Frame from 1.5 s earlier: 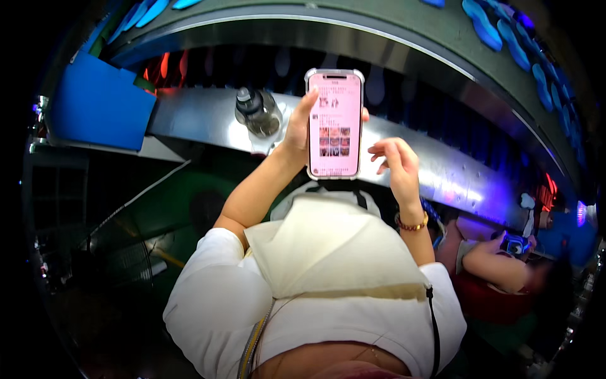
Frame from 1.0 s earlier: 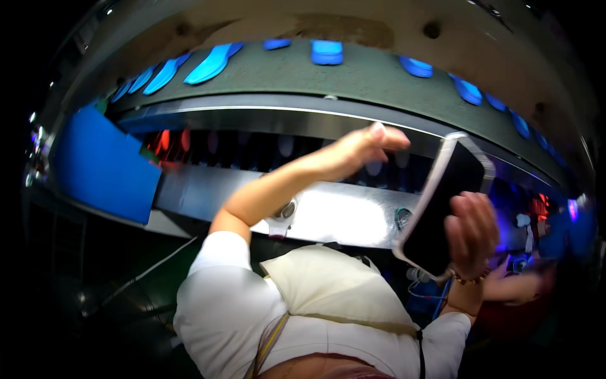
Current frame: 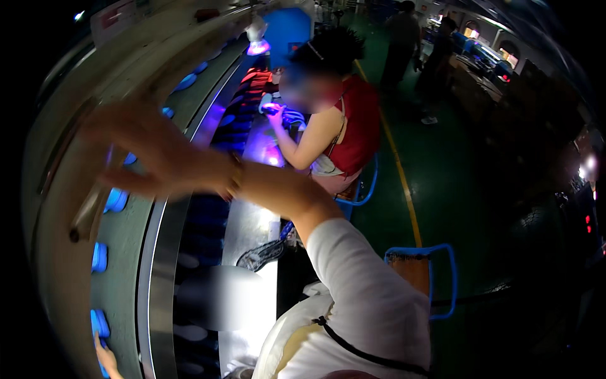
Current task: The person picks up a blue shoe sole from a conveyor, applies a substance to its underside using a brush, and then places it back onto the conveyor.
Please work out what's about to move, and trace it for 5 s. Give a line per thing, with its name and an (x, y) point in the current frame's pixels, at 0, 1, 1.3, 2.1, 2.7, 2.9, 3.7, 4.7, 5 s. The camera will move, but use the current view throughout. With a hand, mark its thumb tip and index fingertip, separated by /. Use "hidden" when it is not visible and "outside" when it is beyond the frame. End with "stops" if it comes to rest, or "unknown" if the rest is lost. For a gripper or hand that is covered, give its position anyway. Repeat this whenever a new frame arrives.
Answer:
black-handled glue brush: (266, 250) (269, 259) (275, 252) (256, 238) (236, 247) (221, 275) (222, 300) (232, 298) (237, 296)
blue shoe sole: (100, 325) (99, 262) (139, 323) (234, 342) (227, 328) (230, 317) (238, 315) (227, 321) (214, 325)
left hand: (104, 349)/(94, 333) (110, 275)/(103, 276) (142, 362)/(138, 356) (243, 352)/(237, 328) (213, 359)/(220, 315) (209, 344)/(217, 301) (217, 335)/(216, 303) (203, 350)/(208, 306) (196, 361)/(193, 313)
right hand: (105, 185)/(90, 135) (273, 240)/(279, 249) (277, 240)/(282, 243) (250, 241)/(249, 241) (239, 250)/(229, 249) (221, 278)/(211, 278) (216, 312)/(208, 309) (230, 313)/(221, 314) (236, 312)/(227, 314)

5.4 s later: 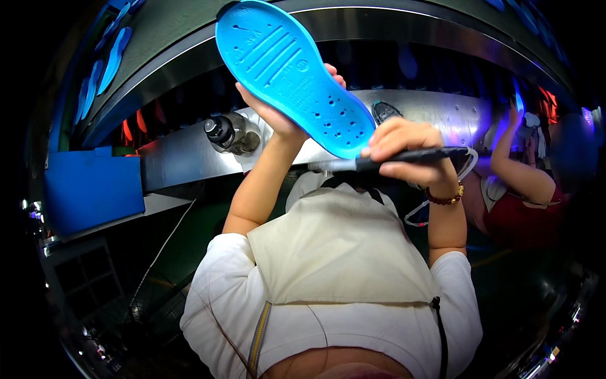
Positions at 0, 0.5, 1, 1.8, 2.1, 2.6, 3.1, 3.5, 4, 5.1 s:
black-handled glue brush: (388, 160) (391, 158) (396, 164) (415, 161) (419, 146) (439, 138) (417, 135) (391, 182) (427, 135) (426, 145)
blue shoe sole: (293, 82) (299, 76) (375, 70) (363, 125) (360, 111) (370, 100) (353, 120) (328, 103) (341, 93) (380, 51)
left hand: (231, 90)/(310, 50) (231, 72)/(317, 40) (317, 81)/(355, 80) (339, 94)/(351, 114) (315, 82)/(334, 99) (323, 62)/(339, 79) (311, 78)/(369, 84) (274, 76)/(333, 67) (273, 64)/(343, 46) (328, 52)/(362, 46)
right hand: (379, 169)/(374, 160) (384, 164)/(379, 154) (390, 173)/(383, 158) (411, 168)/(401, 158) (411, 157)/(404, 145) (426, 144)/(424, 128) (405, 138)/(401, 125) (388, 172)/(384, 166) (417, 139)/(415, 126) (418, 150)/(415, 138)

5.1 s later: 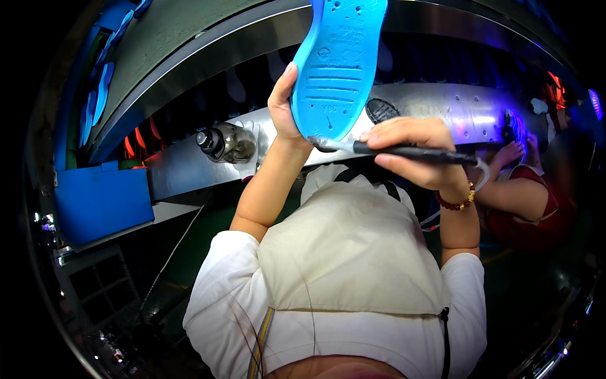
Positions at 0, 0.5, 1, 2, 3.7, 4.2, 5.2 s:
black-handled glue brush: (390, 151) (392, 171) (421, 152) (395, 114) (399, 125) (389, 116) (354, 174)
blue shoe sole: (342, 52) (385, 112) (372, 129) (340, 117) hidden hidden hidden
blue shoe sole: hidden hidden hidden hidden (233, 32) (297, 120) (315, 145)
left hand: (284, 64)/(325, 49) (350, 88)/(366, 102) (360, 103)/(359, 116) (308, 115)/(335, 115) (206, 62)/(212, 55) (275, 121)/(300, 113) (278, 125)/(332, 127)
right hand: (382, 156)/(375, 144) (387, 177)/(377, 170) (419, 158)/(408, 149) (382, 111)/(379, 101) (404, 123)/(396, 117) (380, 121)/(376, 110) (347, 176)/(342, 167)

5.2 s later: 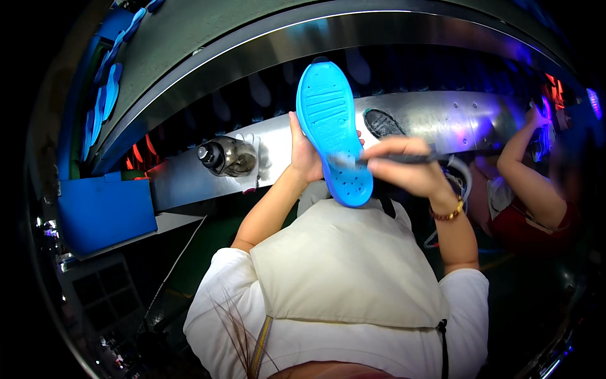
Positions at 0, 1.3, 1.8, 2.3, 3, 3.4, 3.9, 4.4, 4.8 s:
black-handled glue brush: (383, 159) (390, 166) (398, 145) (398, 178) (429, 166) (424, 170) (391, 139) (402, 193) (415, 146)
blue shoe sole: (332, 133) (303, 87) (320, 82) (395, 122) (365, 138) (351, 134) (349, 128) (323, 103) (326, 76)
left hand: (289, 112)/(350, 113) (242, 97)/(312, 62) (258, 77)/(334, 58) (352, 106)/(372, 113) (321, 106)/(342, 126) (293, 111)/(319, 119) (296, 92)/(359, 88) (263, 82)/(330, 59) (252, 55)/(329, 39)
right hand: (375, 161)/(369, 151) (385, 171)/(379, 158) (390, 150)/(383, 138) (390, 185)/(381, 174) (413, 176)/(406, 163) (412, 179)/(407, 166) (383, 145)/(380, 133) (386, 183)/(383, 171) (411, 157)/(405, 139)

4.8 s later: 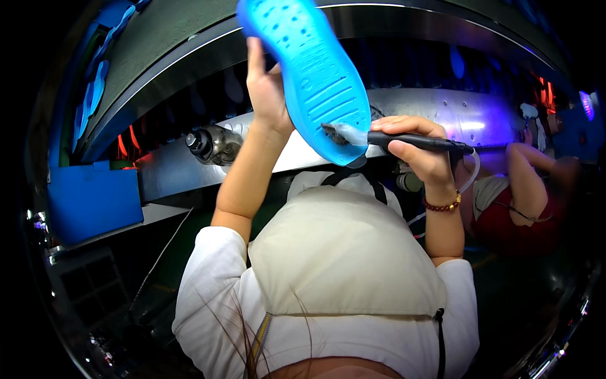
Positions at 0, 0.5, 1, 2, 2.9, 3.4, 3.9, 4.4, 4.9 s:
black-handled glue brush: (393, 139) (363, 163) (378, 190) (423, 157) (386, 118) (403, 131) (411, 139) (409, 127) (406, 95)
blue shoe sole: (311, 71) (333, 50) (358, 69) (348, 132) (136, 52) outside hidden hidden hidden
blue shoe sole: hidden hidden hidden hidden hidden hidden outside outside (259, 54)
left hand: (240, 51)/(315, 36) (279, 69)/(326, 52) (305, 64)/(341, 66) (324, 107)/(330, 116) (108, 94)/(132, 56) outside outside outside (226, 107)/(250, 87)
right hand: (388, 150)/(383, 133) (365, 162)/(362, 146) (367, 188)/(362, 174) (416, 166)/(406, 150) (395, 116)/(382, 104) (400, 126)/(392, 119) (406, 134)/(400, 126) (405, 126)/(405, 115) (408, 98)/(400, 85)

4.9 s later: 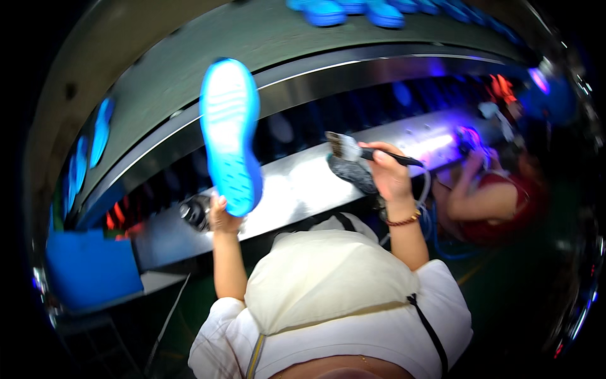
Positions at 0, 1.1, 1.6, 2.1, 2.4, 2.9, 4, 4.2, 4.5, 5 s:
black-handled glue brush: (373, 153) (318, 171) (330, 222) (337, 231) (339, 229) (345, 231) (356, 204) (365, 197) (325, 192) (335, 244)
blue shoe sole: (231, 135) (285, 198) (267, 181) (246, 168) (250, 166) (313, 152) (291, 188) (268, 165) (290, 181) (256, 177)
left hand: (212, 194)/(228, 170) (241, 184)/(297, 174) (223, 178)/(285, 159) (197, 174)/(257, 140) (196, 168)/(260, 134) (262, 178)/(294, 165) (232, 173)/(261, 180) (219, 153)/(258, 141) (240, 159)/(289, 145) (204, 172)/(251, 139)
right hand: (376, 156)/(366, 146) (306, 185)/(298, 175) (319, 226)/(309, 217) (332, 237)/(322, 230) (337, 233)/(327, 225) (334, 238)/(322, 228) (354, 211)/(345, 202) (361, 206)/(354, 191) (318, 201)/(312, 191) (325, 240)/(317, 232)

